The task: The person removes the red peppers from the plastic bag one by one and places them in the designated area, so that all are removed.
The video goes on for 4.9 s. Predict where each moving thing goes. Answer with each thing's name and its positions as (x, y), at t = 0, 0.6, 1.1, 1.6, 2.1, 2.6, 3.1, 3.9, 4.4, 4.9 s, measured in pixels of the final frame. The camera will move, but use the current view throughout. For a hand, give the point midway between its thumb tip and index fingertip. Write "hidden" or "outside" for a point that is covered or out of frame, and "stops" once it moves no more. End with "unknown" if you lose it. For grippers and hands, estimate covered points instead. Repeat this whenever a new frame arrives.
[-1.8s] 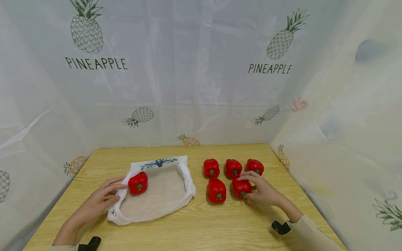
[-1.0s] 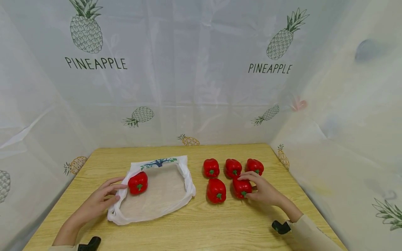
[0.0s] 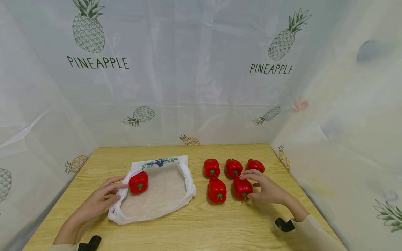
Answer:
right hand: (247, 190) (233, 180) (206, 176) (175, 179) (154, 181) (142, 183) (138, 185) (136, 184) (138, 186) (144, 187)

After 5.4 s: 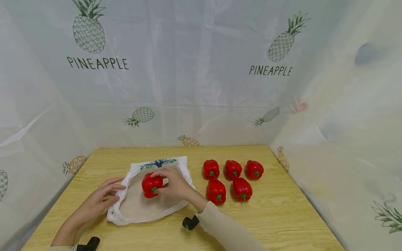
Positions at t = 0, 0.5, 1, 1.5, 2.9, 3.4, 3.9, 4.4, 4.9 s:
red bell pepper: (152, 185) (165, 181) (178, 178) (191, 176) (234, 171) (243, 172) (251, 173) (257, 175) (261, 179)
right hand: (151, 186) (165, 183) (179, 180) (192, 178) (238, 174) (248, 174) (256, 176) (262, 177) (266, 181)

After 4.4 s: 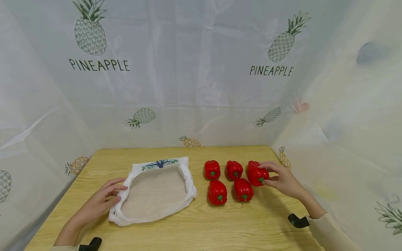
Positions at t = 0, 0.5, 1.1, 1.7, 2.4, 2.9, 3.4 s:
red bell pepper: (258, 175) (262, 180) (264, 185) (265, 189) stops
right hand: (263, 178) (267, 181) (269, 187) (269, 191) (270, 192) (271, 194) (273, 193)

